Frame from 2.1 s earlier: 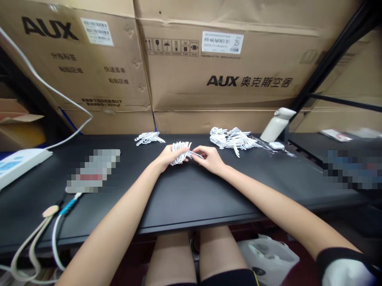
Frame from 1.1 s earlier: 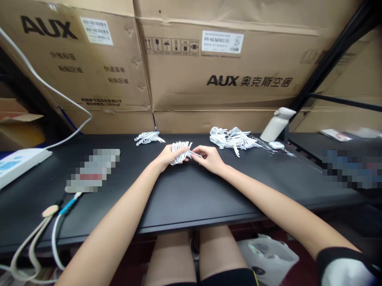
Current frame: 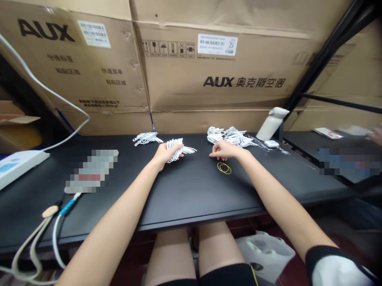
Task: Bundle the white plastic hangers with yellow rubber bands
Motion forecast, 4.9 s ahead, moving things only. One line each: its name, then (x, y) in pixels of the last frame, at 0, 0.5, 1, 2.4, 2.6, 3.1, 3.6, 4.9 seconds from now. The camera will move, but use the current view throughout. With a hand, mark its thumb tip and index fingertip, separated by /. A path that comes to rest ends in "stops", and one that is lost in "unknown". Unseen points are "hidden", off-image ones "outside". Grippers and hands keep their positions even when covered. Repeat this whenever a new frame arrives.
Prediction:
yellow rubber band: (225, 168) (225, 168) (224, 170) (212, 140) (208, 144) (203, 146) (205, 146) hidden
yellow rubber band: (223, 167) (223, 167) (222, 168) (209, 150) stops
left hand: (185, 146)/(182, 147) (185, 146)/(182, 148) (185, 146)/(182, 147) (186, 146)/(183, 147) (187, 147)/(185, 148) (187, 146)/(185, 147) (186, 146)/(184, 147) (191, 147)/(191, 146)
right hand: (208, 156)/(215, 157) (217, 165)/(219, 165) (219, 165)/(219, 165) (209, 144)/(211, 143) (207, 147)/(206, 145) (204, 144)/(205, 141) (206, 141)/(207, 138) (187, 157)/(193, 148)

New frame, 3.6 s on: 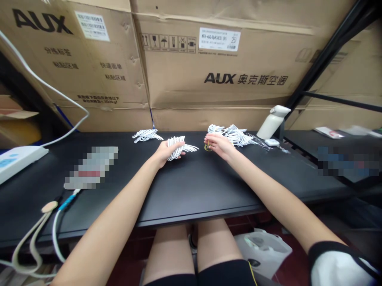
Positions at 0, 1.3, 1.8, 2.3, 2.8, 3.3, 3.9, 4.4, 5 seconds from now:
yellow rubber band: (205, 143) hidden hidden hidden hidden hidden hidden (187, 151) (185, 151)
left hand: (186, 143)/(184, 144) (191, 144)/(191, 143) (187, 138)/(186, 140) (189, 140)/(189, 140) (192, 143)/(191, 143) (193, 144)/(193, 144) (185, 137)/(186, 137) (184, 136)/(184, 136) (175, 133)/(177, 135)
right hand: (206, 138)/(207, 136) (187, 154)/(193, 145) (186, 151)/(194, 144) (189, 148)/(195, 142) (193, 143)/(195, 140) (191, 148)/(194, 143) (192, 147)/(196, 148) (186, 155)/(185, 156) (187, 150)/(186, 151)

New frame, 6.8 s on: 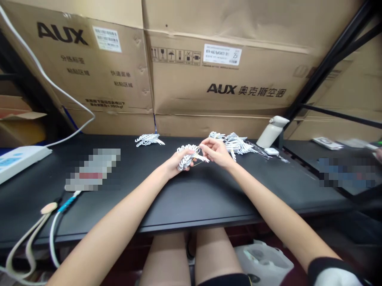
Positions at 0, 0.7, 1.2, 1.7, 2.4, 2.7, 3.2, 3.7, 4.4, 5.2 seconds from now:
bundle of white plastic hangers: (188, 156) (188, 158) (188, 161) (187, 153) (194, 160) (196, 162) (198, 163) (199, 161) (190, 158) (189, 158)
yellow rubber band: (198, 156) (197, 156) (201, 159) (201, 146) (204, 156) hidden hidden hidden hidden hidden
left hand: (194, 152)/(195, 154) (195, 155)/(197, 158) (189, 162)/(196, 165) (192, 153)/(194, 153) (202, 168)/(201, 162) (199, 173)/(196, 168) (202, 177)/(204, 164) (199, 174)/(199, 166) (196, 165)/(197, 156) (195, 164)/(197, 158)
right hand: (200, 147)/(201, 149) (200, 147)/(201, 150) (207, 145)/(213, 154) (215, 135)/(208, 134) (200, 144)/(198, 147) (190, 169)/(189, 154) (192, 164)/(191, 162) (194, 164)/(192, 154) (198, 159)/(197, 159) (196, 159)/(196, 160)

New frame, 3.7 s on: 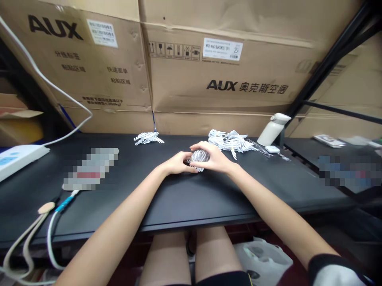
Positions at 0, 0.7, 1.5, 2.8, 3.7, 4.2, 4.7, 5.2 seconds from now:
bundle of white plastic hangers: (199, 160) (190, 156) (189, 156) (194, 153) (192, 154) (192, 153) (188, 147) (191, 148)
left hand: (198, 172)/(199, 164) (195, 164)/(197, 155) (194, 162)/(196, 156) (192, 148)/(195, 150) (196, 156)/(195, 152) (197, 157)/(196, 152) (188, 152)/(187, 147) (187, 151)/(189, 148)
right hand: (194, 162)/(192, 152) (197, 158)/(197, 157) (196, 157)/(195, 158) (197, 150)/(198, 143) (195, 154)/(195, 156) (194, 153)/(195, 155) (197, 144)/(197, 150) (193, 154)/(195, 152)

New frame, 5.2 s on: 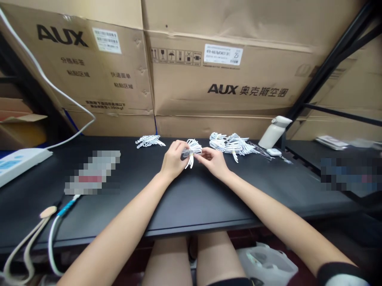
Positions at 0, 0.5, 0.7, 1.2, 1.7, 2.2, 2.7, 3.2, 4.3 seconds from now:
bundle of white plastic hangers: (192, 152) (191, 151) (195, 152) (194, 153) (195, 154) (192, 149) (191, 150) (199, 151) (232, 140)
left hand: (188, 154)/(190, 151) (187, 153)/(191, 151) (188, 154)/(194, 151) (190, 154)/(196, 154) (191, 154)/(198, 154) (189, 153)/(191, 147) (191, 148)/(191, 149) (197, 153)/(197, 152) (199, 159)/(200, 160)
right hand: (194, 157)/(196, 156) (196, 157)/(198, 145) (196, 158)/(195, 145) (196, 158)/(195, 149) (194, 160)/(196, 149) (201, 147)/(201, 146) (195, 153)/(198, 149) (204, 144)/(204, 148) (235, 136)/(237, 133)

